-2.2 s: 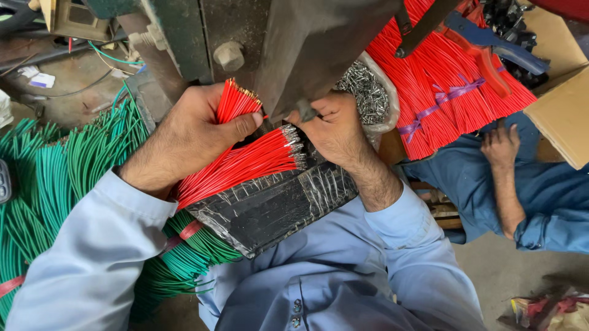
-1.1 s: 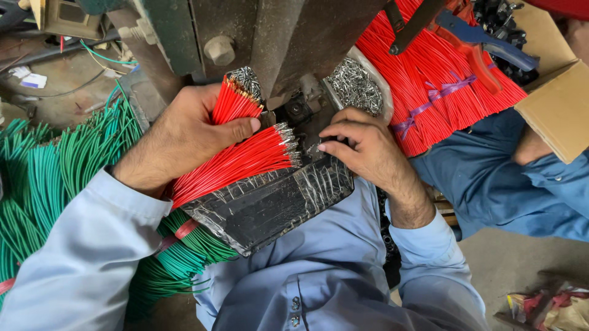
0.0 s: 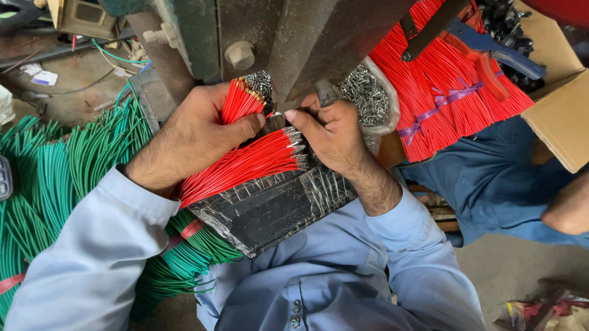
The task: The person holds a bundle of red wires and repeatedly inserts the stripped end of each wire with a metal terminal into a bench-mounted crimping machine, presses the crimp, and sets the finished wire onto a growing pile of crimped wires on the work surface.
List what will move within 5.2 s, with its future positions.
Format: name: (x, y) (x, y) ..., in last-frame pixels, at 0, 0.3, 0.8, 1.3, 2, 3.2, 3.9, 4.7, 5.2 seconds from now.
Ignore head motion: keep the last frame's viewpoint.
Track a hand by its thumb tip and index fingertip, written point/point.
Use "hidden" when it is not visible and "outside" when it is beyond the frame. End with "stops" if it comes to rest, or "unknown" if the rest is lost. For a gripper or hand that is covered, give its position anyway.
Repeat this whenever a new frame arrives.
right hand: (290, 115)/(294, 117) (292, 115)/(291, 112) (289, 109)/(289, 108) (287, 109)/(292, 112) (321, 140)/(316, 131) (289, 112)/(291, 113) (327, 150)/(322, 138) (292, 111)/(292, 111) (292, 112)/(293, 111)

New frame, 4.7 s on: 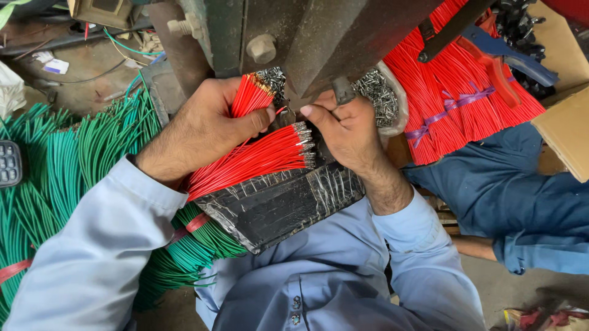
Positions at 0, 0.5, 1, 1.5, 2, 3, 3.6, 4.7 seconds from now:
bundle of red wires with stripped ends: (250, 97) (256, 97) (263, 104) (266, 110) (284, 144) (259, 109) (257, 103) (252, 103)
small handful of metal terminals: hidden hidden hidden hidden hidden (379, 96) (341, 152) (330, 147)
left hand: (271, 115)/(272, 115) (277, 113)/(276, 114) (282, 128)/(276, 123) (283, 135)/(279, 127) (296, 165)/(292, 144) (279, 133)/(278, 126) (276, 120)/(273, 125) (275, 123)/(273, 120)
right hand: (306, 109)/(305, 109) (305, 110)/(306, 109) (339, 117)/(338, 112) (370, 108)/(367, 96) (383, 100)/(377, 93) (387, 94)/(378, 87) (349, 151)/(336, 143) (339, 130)/(342, 124)

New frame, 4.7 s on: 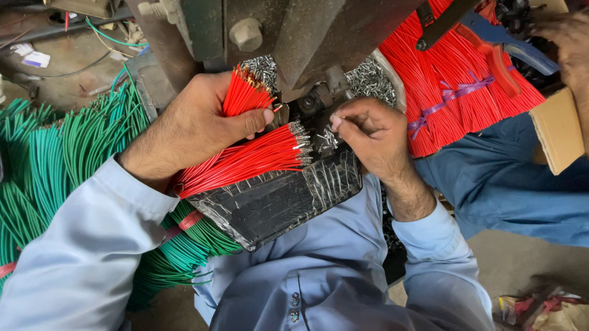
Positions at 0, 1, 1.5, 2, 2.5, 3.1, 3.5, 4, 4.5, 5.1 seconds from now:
left hand: (269, 115)/(267, 112) (265, 107)/(264, 107) (271, 127)/(265, 119) (275, 120)/(270, 116) (262, 107)/(260, 111) (265, 105)/(260, 111) (269, 113)/(268, 113) (271, 114)/(269, 112) (258, 109)/(256, 111) (264, 109)/(263, 111)
right hand: (337, 121)/(339, 115) (296, 104)/(298, 101) (329, 123)/(323, 113) (333, 130)/(333, 122) (321, 96)/(317, 94) (294, 105)/(297, 108) (300, 115)/(297, 109) (336, 118)/(335, 111) (297, 101)/(297, 101) (296, 110)/(298, 106)

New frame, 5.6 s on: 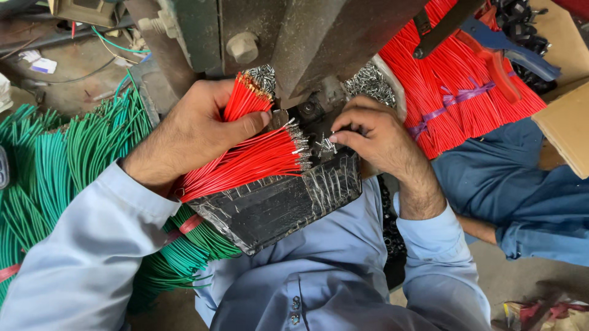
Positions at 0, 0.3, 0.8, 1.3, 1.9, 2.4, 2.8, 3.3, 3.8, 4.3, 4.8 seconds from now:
left hand: (267, 120)/(266, 120) (266, 121)/(266, 117) (262, 117)/(260, 112) (266, 125)/(266, 122) (266, 120)/(266, 119) (261, 115)/(257, 112) (264, 119)/(264, 119) (269, 123)/(267, 122) (261, 118)/(262, 117) (262, 117)/(260, 115) (267, 132)/(261, 121)
right hand: (334, 137)/(337, 130) (322, 110)/(315, 104) (293, 111)/(298, 115) (305, 123)/(302, 118) (323, 123)/(323, 117) (293, 112)/(296, 113) (295, 120)/(291, 112) (322, 152)/(325, 143) (308, 113)/(304, 109) (294, 110)/(298, 114) (321, 133)/(317, 126)

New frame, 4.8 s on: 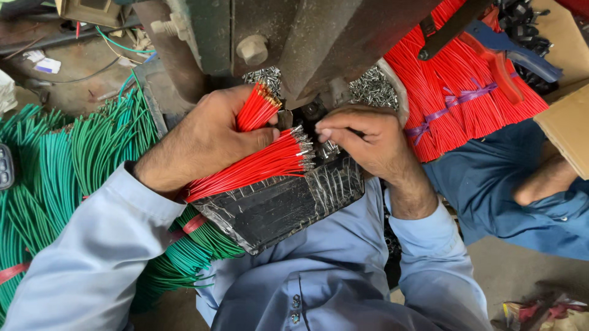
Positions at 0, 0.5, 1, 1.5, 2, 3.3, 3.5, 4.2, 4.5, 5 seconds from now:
bundle of red wires with stripped ends: (256, 108) (251, 101) (248, 99) (248, 97) (252, 98) (254, 101) (253, 102) (247, 99) (250, 100) (252, 104)
left hand: (273, 132)/(267, 121) (276, 125)/(275, 121) (271, 119)/(270, 116) (269, 113)/(264, 116) (274, 113)/(268, 116) (276, 123)/(273, 122) (276, 121)/(273, 122) (271, 115)/(266, 117) (271, 116)/(268, 116) (276, 126)/(272, 122)
right hand: (326, 133)/(321, 126) (337, 145)/(342, 139) (323, 106)/(318, 103) (300, 108)/(302, 107) (298, 111)/(301, 110) (336, 135)/(333, 126) (332, 149)/(330, 140) (299, 113)/(302, 114) (296, 113)/(300, 117) (312, 127)/(307, 120)

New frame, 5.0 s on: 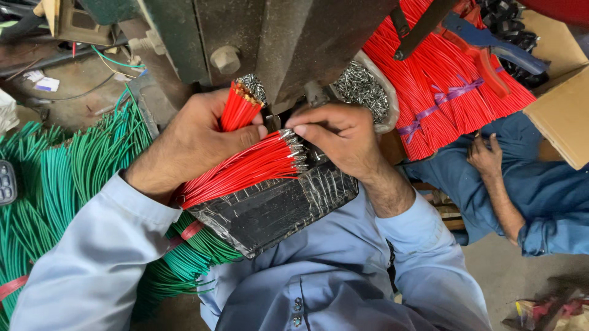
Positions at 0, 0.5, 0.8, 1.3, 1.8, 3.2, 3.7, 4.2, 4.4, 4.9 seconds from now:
left hand: (263, 128)/(260, 124) (262, 127)/(257, 125) (259, 122)/(257, 123) (258, 119)/(255, 121) (263, 128)/(257, 125) (256, 118)/(255, 118) (258, 121)/(256, 119) (258, 119)/(258, 119) (263, 128)/(263, 128) (263, 124)/(259, 122)
right hand: (301, 128)/(295, 121) (315, 143)/(314, 136) (303, 115)/(298, 110) (287, 115)/(290, 118) (311, 137)/(305, 128) (289, 116)/(288, 114) (289, 119)/(287, 115) (286, 116)/(287, 114) (296, 129)/(292, 121) (318, 135)/(316, 133)

